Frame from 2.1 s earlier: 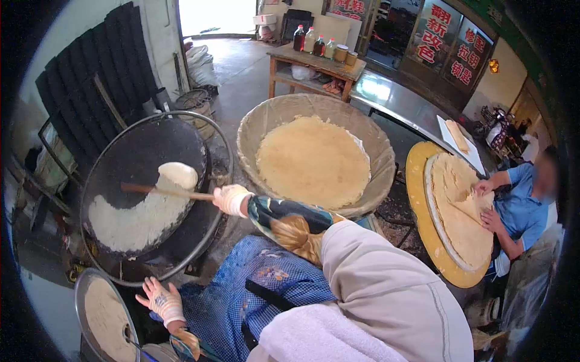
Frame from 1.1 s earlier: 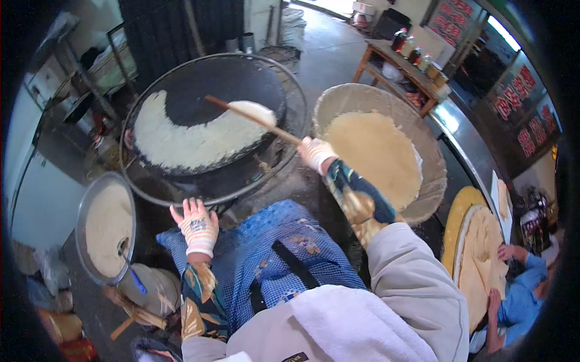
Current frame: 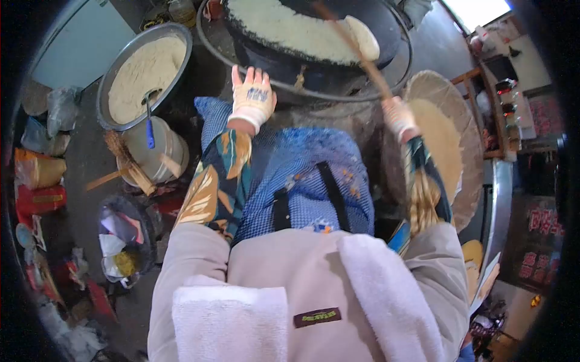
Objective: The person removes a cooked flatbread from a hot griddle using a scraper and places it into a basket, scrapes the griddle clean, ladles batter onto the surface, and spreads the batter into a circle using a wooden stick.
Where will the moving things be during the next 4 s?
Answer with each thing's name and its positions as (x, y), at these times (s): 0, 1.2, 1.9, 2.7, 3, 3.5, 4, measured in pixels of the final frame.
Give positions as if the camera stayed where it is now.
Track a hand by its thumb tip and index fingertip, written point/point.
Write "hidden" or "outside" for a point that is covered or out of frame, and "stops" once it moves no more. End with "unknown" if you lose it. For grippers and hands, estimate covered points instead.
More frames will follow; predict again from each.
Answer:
long flat wooden stick: (355, 49) (369, 50) (369, 40) (371, 46) (372, 45) (364, 46) (355, 40)
round rotating griddle with ring rail: (306, 23) (330, 17) (320, 15) (304, 20) (304, 20) (293, 20) (309, 14)
left hand: (271, 93)/(263, 75) (289, 108)/(281, 83) (254, 88)/(245, 68) (277, 95)/(267, 78) (261, 87)/(252, 75) (277, 90)/(275, 81) (275, 95)/(267, 77)

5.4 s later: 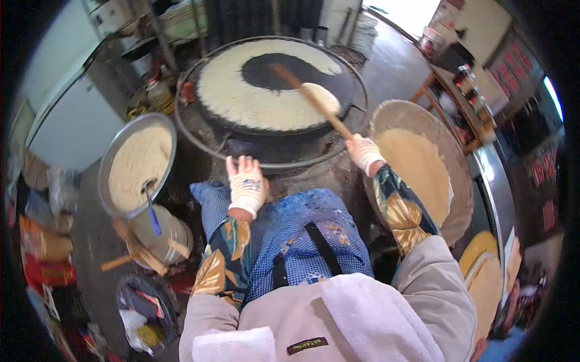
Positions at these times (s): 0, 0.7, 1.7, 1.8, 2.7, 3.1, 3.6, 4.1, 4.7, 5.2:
long flat wooden stick: (314, 102) (322, 104) (323, 100) (308, 100) (309, 139) (308, 124) (300, 109) (301, 100) (310, 101) (311, 98)
lump of pale dough: (322, 98) (323, 99) (328, 100) (321, 100) (301, 109) (285, 102) (291, 94) (291, 88) (298, 84) (293, 81)
left hand: (264, 180)/(253, 160) (231, 169)/(220, 154) (244, 173)/(233, 159) (239, 171)/(227, 157) (240, 170)/(233, 157) (274, 182)/(264, 163) (240, 174)/(233, 159) (217, 164)/(211, 150) (261, 181)/(252, 161) (226, 167)/(219, 154)
right hand: (349, 141)/(356, 145) (350, 143)/(356, 146) (348, 137)/(353, 142) (344, 140)/(350, 144) (358, 186)/(366, 186) (350, 159)/(357, 159) (339, 145)/(348, 148) (337, 133)/(346, 136) (336, 128)/(345, 129) (348, 127)/(356, 130)

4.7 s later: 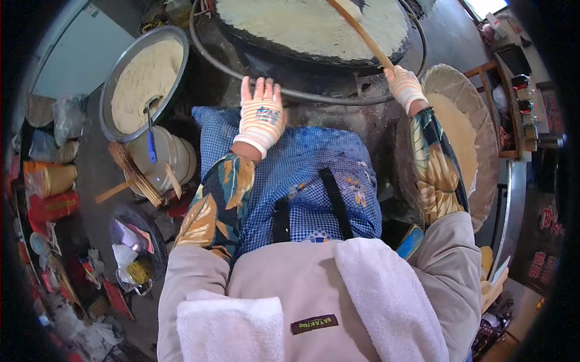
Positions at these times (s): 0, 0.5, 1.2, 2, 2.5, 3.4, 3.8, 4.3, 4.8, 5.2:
long flat wooden stick: (361, 32) (361, 29) (371, 33) (386, 33) (386, 30) (383, 28) (382, 25) (379, 33) (386, 34) (382, 28)
round rotating griddle with ring rail: (310, 18) (312, 23) (319, 18) (318, 18) (324, 11) (328, 11) (325, 13) (330, 11) (323, 16) (316, 21)
lump of pale dough: (349, 9) (343, 4) (348, 0) outside outside (369, 4) (372, 5) (367, 7) (372, 5) (363, 2)
left hand: (281, 110)/(274, 85) (240, 88)/(234, 71) (287, 95)/(281, 70) (211, 81)/(210, 57) (302, 116)/(293, 93) (312, 111)/(311, 88) (263, 103)/(256, 81) (301, 91)/(307, 76) (282, 109)/(277, 97) (215, 77)/(217, 74)
right hand: (385, 71)/(394, 76) (398, 75)/(406, 81) (410, 82)/(416, 86) (416, 80)/(421, 86) (414, 76)/(420, 82) (414, 79)/(419, 85) (415, 77)/(420, 84) (413, 85)/(417, 91) (419, 87)/(423, 92) (422, 71)/(428, 84)

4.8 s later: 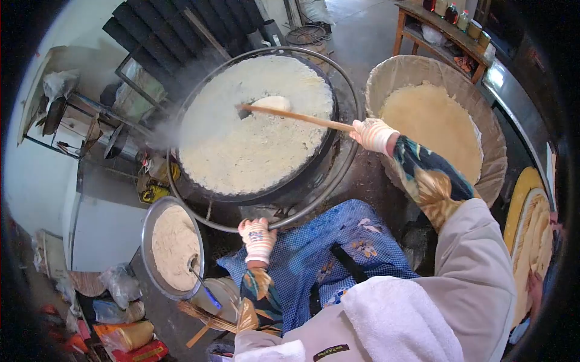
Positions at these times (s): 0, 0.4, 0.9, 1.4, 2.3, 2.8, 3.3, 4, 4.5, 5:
long flat wooden stick: (299, 117) (296, 107) (299, 141) (284, 140) (265, 154) (246, 162) (285, 163) (289, 131) (256, 142) (249, 146)
metal ladle with blue handle: (201, 283) (201, 283) (201, 283) (201, 283) (197, 277) (179, 290) (221, 146) (175, 168) (180, 259) (194, 265)
lump of pale dough: (271, 105) (267, 101) (253, 106) (247, 106) (229, 112) (218, 127) (248, 118) (165, 134) (166, 240) (185, 251)
left hand: (274, 231)/(266, 226) (220, 232)/(219, 228) (199, 214)/(201, 208) (245, 234)/(242, 236) (220, 294)/(202, 287) (208, 302)/(194, 300) (241, 183)/(222, 168) (171, 190)/(170, 199) (180, 271)/(183, 271) (199, 267)/(189, 264)
right hand: (353, 136)/(361, 133) (348, 114)/(363, 117) (326, 185)/(322, 171) (317, 184)/(313, 174) (285, 201)/(285, 188) (272, 210)/(272, 199) (311, 227)/(307, 215) (319, 180)/(316, 168) (304, 165)/(296, 166) (305, 158)/(296, 146)

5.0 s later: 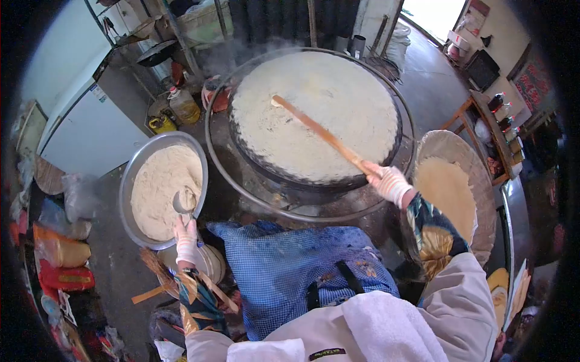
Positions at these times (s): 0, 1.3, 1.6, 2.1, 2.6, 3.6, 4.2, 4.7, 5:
long flat wooden stick: (324, 134) (359, 133) (338, 158) (342, 118) (345, 150) (378, 170) (255, 287) (194, 298) (194, 298)
long flat wooden stick: (219, 293) (219, 293) (219, 293) (219, 293) (219, 293) (219, 293) (219, 293) (213, 300) (242, 292)
left hand: (194, 222)/(182, 214) (345, 231)/(340, 216) (350, 232)/(344, 216) (319, 227)/(314, 217) (259, 206)/(256, 197) (228, 168)/(230, 166) (336, 273)/(332, 265) (319, 260)/(316, 254) (317, 255)/(315, 247)
right hand: (370, 173)/(365, 158) (369, 175)/(368, 165) (361, 211)/(355, 201) (374, 161)/(375, 157) (393, 192)/(386, 175) (399, 235)/(401, 214) (302, 320)/(299, 317) (237, 323)/(242, 327) (397, 316)/(378, 316)

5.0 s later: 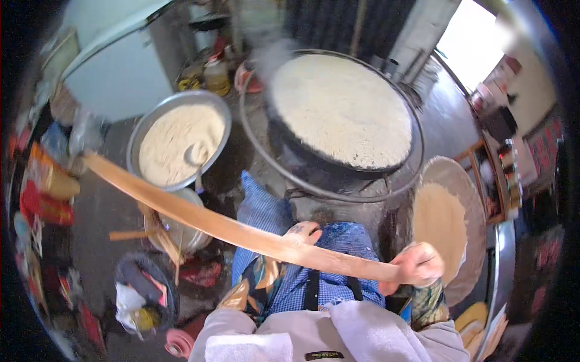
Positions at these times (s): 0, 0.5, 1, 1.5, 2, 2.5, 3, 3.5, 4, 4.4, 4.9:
long flat wooden stick: (245, 233) (365, 182) (384, 161) (296, 148) (397, 190) (326, 141) (380, 169) (338, 144) (346, 162) (379, 153) (298, 172)
left hand: (319, 232)/(317, 226) (394, 210)/(393, 181) (386, 154)/(388, 133) (293, 131)/(291, 104) (400, 185)/(411, 157) (328, 127)/(326, 104) (387, 170)/(392, 136) (340, 131)/(342, 109) (362, 158)/(360, 123) (378, 141)/(374, 123) (301, 162)/(297, 128)
right hand: (411, 277)/(390, 277) (388, 272)/(392, 256) (408, 212)/(400, 203) (336, 190)/(333, 177) (397, 250)/(398, 241) (365, 188)/(356, 180) (375, 247)/(382, 233) (373, 196)/(362, 186) (365, 240)/(369, 225) (410, 202)/(400, 193) (349, 231)/(345, 215)

